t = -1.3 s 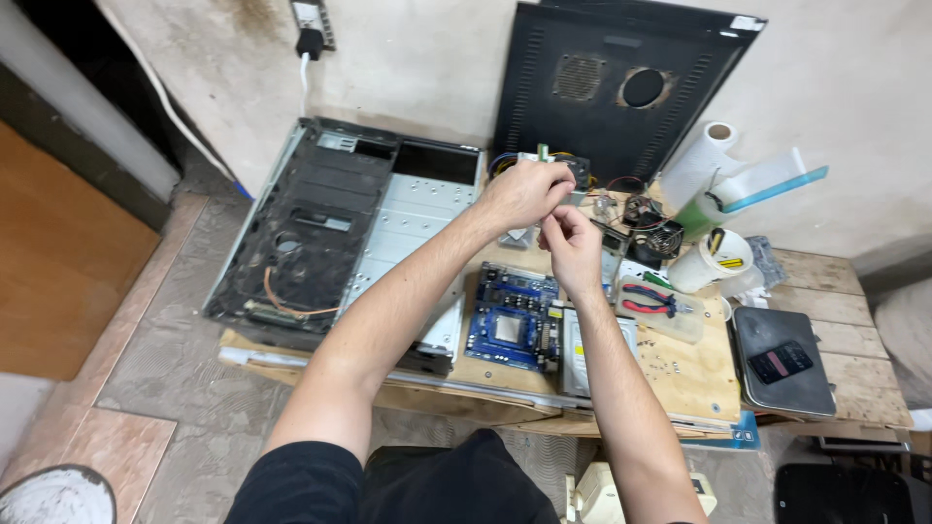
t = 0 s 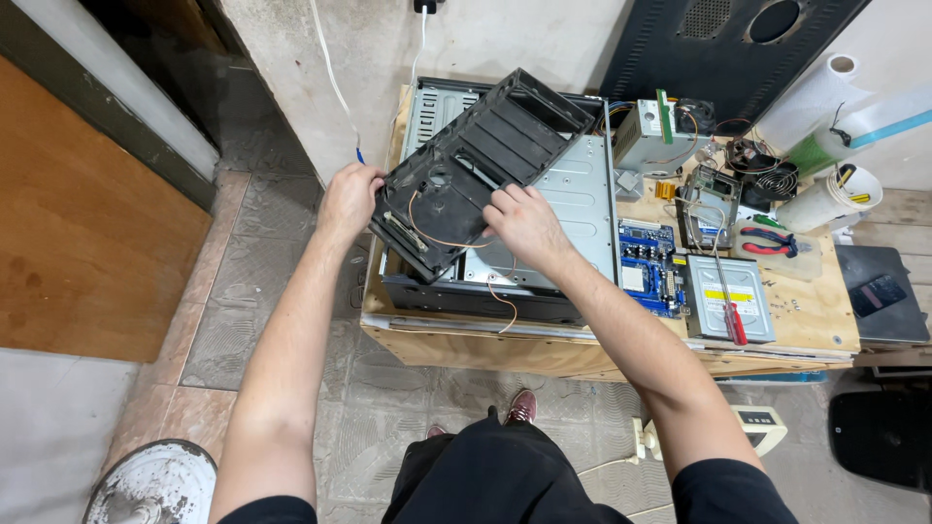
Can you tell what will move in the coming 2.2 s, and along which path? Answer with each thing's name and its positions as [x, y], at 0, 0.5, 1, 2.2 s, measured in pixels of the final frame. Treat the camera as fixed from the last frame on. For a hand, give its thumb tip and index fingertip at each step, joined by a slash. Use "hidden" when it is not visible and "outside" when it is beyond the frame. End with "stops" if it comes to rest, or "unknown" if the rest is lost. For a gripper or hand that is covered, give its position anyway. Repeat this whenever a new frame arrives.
black plastic computer case front panel: [478, 172] [464, 136] [447, 133] [518, 202]
left hand: [380, 179]/[384, 175] [369, 132]/[372, 133] [389, 181]/[372, 163] [590, 376]/[639, 343]
right hand: [478, 235]/[494, 217] [450, 199]/[466, 187] [488, 186]/[495, 172] [800, 425]/[750, 361]

